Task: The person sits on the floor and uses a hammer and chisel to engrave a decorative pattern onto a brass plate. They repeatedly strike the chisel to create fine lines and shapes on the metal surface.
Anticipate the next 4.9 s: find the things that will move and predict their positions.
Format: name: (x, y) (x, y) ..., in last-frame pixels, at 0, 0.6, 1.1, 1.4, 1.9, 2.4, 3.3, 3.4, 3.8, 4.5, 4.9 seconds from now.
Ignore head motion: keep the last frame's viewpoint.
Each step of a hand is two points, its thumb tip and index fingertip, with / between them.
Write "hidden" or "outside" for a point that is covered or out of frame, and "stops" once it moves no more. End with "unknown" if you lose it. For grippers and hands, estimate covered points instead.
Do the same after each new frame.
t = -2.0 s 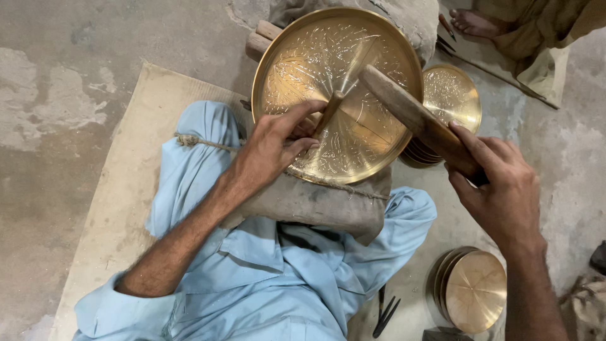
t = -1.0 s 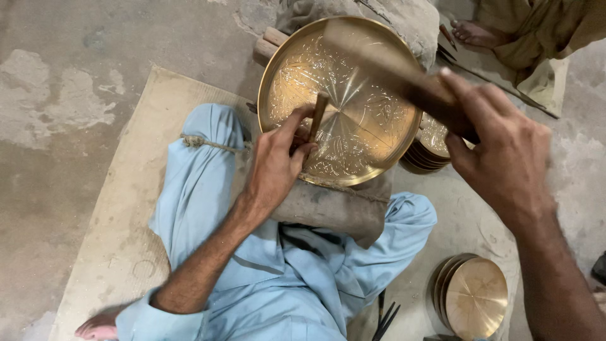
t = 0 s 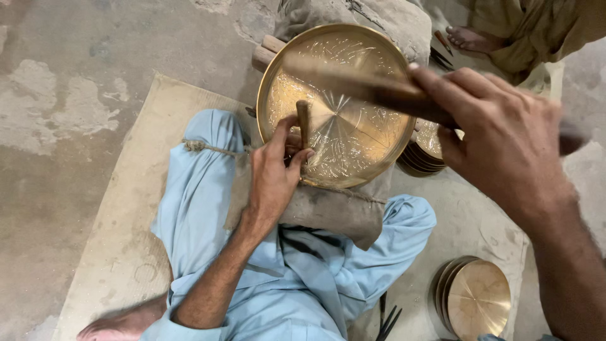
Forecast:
small chisel: (305, 127) (280, 114) (304, 123) (314, 129) (318, 131) (318, 131) (317, 131) (317, 131) (320, 136) (338, 171) (338, 167)
long wooden mallet stick: (417, 100) (454, 90) (462, 158) (429, 129) (410, 125) (404, 141) (410, 117) (406, 146) (411, 120) (394, 211) (403, 219)
left hand: (312, 150)/(300, 117) (291, 137)/(275, 100) (305, 153)/(301, 111) (309, 158)/(315, 116) (306, 155)/(318, 115) (308, 156)/(319, 117) (307, 158)/(318, 118) (309, 160)/(318, 118) (308, 163)/(322, 122) (314, 162)/(341, 159) (306, 170)/(338, 157)
right hand: (450, 124)/(425, 71) (436, 162)/(456, 119) (374, 207)/(387, 182) (408, 188)/(429, 144) (417, 178)/(438, 134) (429, 175)/(419, 131) (424, 164)/(433, 116) (422, 179)/(412, 132) (425, 173)/(434, 128) (392, 240)/(417, 214) (391, 249)/(420, 221)

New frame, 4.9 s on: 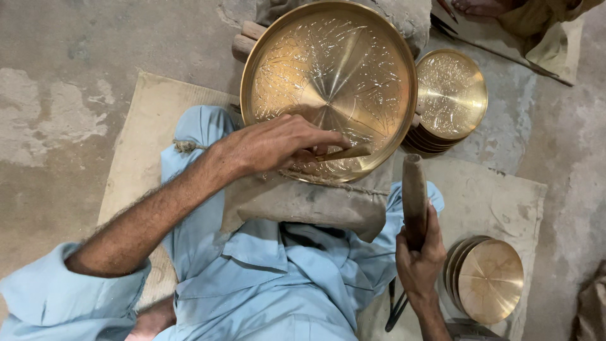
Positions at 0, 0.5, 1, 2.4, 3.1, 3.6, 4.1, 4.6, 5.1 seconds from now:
small chisel: (341, 154) (342, 164) (333, 145) (308, 118) (310, 120) (316, 122) (308, 119) stops
long wooden mallet stick: (415, 203) (398, 195) (406, 169) (415, 104) (418, 126) (422, 105) (420, 121) stops
left hand: (308, 159)/(341, 143) (305, 157)/(347, 147) (308, 150)/(340, 133) (303, 148)/(308, 105) (305, 153)/(309, 108) (304, 152)/(315, 108) (305, 147)/(309, 108) stops
right hand: (403, 233)/(433, 204) (400, 227)/(416, 195) (411, 208)/(430, 171) (448, 134)/(441, 88) (445, 161)/(431, 110) (440, 150)/(445, 98) (449, 156)/(440, 106) (453, 145)/(433, 102) (449, 147)/(428, 103)

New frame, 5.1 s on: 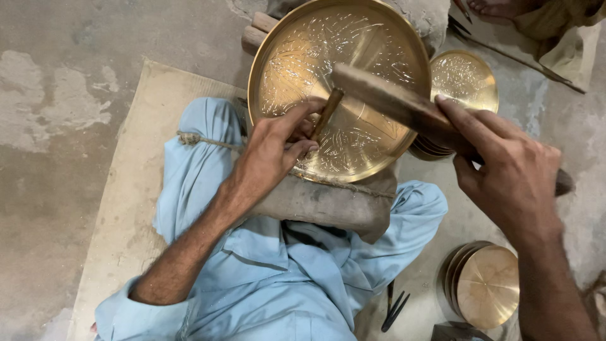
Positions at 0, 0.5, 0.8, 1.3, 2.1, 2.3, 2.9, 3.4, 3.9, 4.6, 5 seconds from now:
small chisel: (326, 115) (327, 116) (328, 117) (316, 110) (308, 110) (302, 111) (327, 113) (334, 114) (329, 109) (332, 111) (322, 109)
long wooden mallet stick: (436, 123) (433, 124) (441, 98) (444, 120) (443, 69) (423, 87) (444, 94) (449, 130) (448, 129) (450, 111) (446, 113)
left hand: (317, 144)/(325, 102) (317, 146)/(327, 102) (318, 146)/(328, 103) (317, 136)/(314, 94) (314, 137)/(300, 96) (315, 133)/(296, 102) (318, 140)/(322, 99) (321, 142)/(333, 100) (321, 137)/(329, 97) (319, 136)/(331, 99) (319, 138)/(320, 99)
right hand: (464, 153)/(447, 107) (456, 156)/(446, 107) (452, 149)/(469, 100) (472, 160)/(464, 104) (477, 117)/(479, 44) (471, 113)/(444, 53) (474, 136)/(477, 92) (464, 154)/(451, 111) (471, 161)/(460, 107) (477, 136)/(475, 90) (469, 137)/(442, 91)

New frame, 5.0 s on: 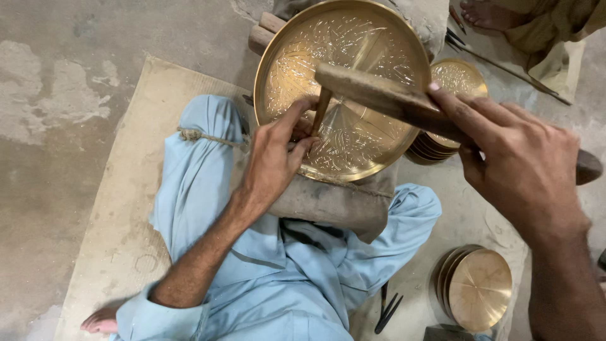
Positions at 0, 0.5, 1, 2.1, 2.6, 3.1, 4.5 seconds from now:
small chisel: (321, 112) (340, 120) (347, 128) (344, 127) (334, 113) (329, 110) (346, 128)
long wooden mallet stick: (440, 117) (435, 110) (438, 140) (419, 144) (435, 122) (438, 145) (435, 153)
left hand: (317, 140)/(320, 102) (322, 141)/(339, 108) (322, 147)/(350, 116) (312, 134)/(348, 113) (322, 135)/(335, 100) (323, 137)/(333, 100) (323, 147)/(351, 116)
right hand: (462, 140)/(436, 96) (461, 160)/(467, 109) (447, 175)/(466, 140) (441, 174)/(448, 141) (458, 150)/(446, 106) (455, 174)/(441, 125) (428, 187)/(461, 153)

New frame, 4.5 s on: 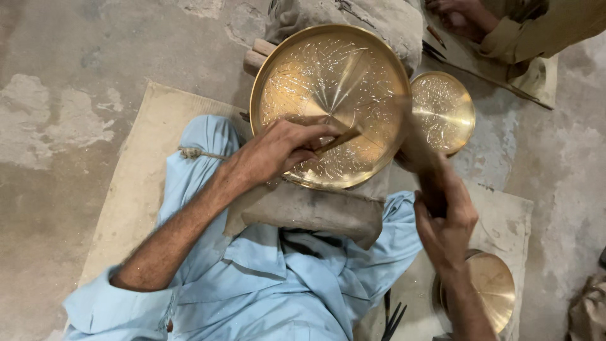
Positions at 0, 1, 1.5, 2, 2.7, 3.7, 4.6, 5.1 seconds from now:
small chisel: (336, 142) (192, 129) (237, 106) (308, 87) (341, 100) (345, 104) (351, 117) (345, 107)
long wooden mallet stick: (422, 161) (414, 102) (425, 36) (469, 107) (448, 125) (438, 88) (404, 125) (395, 119)
large engraved brass plate: (330, 107) (338, 78) (332, 91) (327, 101) stops
left hand: (316, 161)/(340, 131) (215, 153)/(194, 120) (251, 139)/(232, 95) (310, 118)/(307, 65) (323, 119)/(344, 88) (326, 123)/(349, 92) (325, 127)/(355, 106) (323, 123)/(347, 91)
right hand: (420, 194)/(444, 159) (392, 131)/(412, 103) (408, 92)/(429, 51) (399, 144)/(427, 124) (410, 183)/(447, 157) (416, 159)/(445, 142) (400, 180)/(425, 162) (401, 181)/(422, 160)

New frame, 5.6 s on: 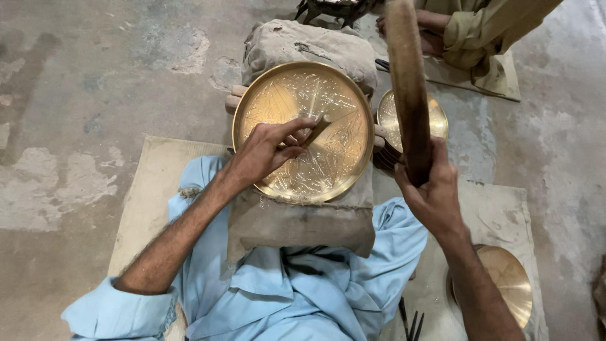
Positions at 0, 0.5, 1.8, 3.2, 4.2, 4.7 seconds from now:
small chisel: (313, 134) (316, 136) (305, 130) (319, 147) (319, 149) (305, 138)
long wooden mallet stick: (410, 99) (405, 110) (384, 124) (376, 135) (407, 139) (367, 140)
left hand: (304, 151)/(316, 121) (304, 153)/(321, 123) (297, 147)/(304, 118) (300, 162)/(322, 136) (302, 163)/(323, 135) (297, 156)/(305, 124)
right hand: (398, 163)/(419, 138) (401, 164)/(420, 138) (393, 171)/(414, 138) (389, 181)/(400, 155) (393, 180)/(409, 163) (403, 183)/(404, 152)

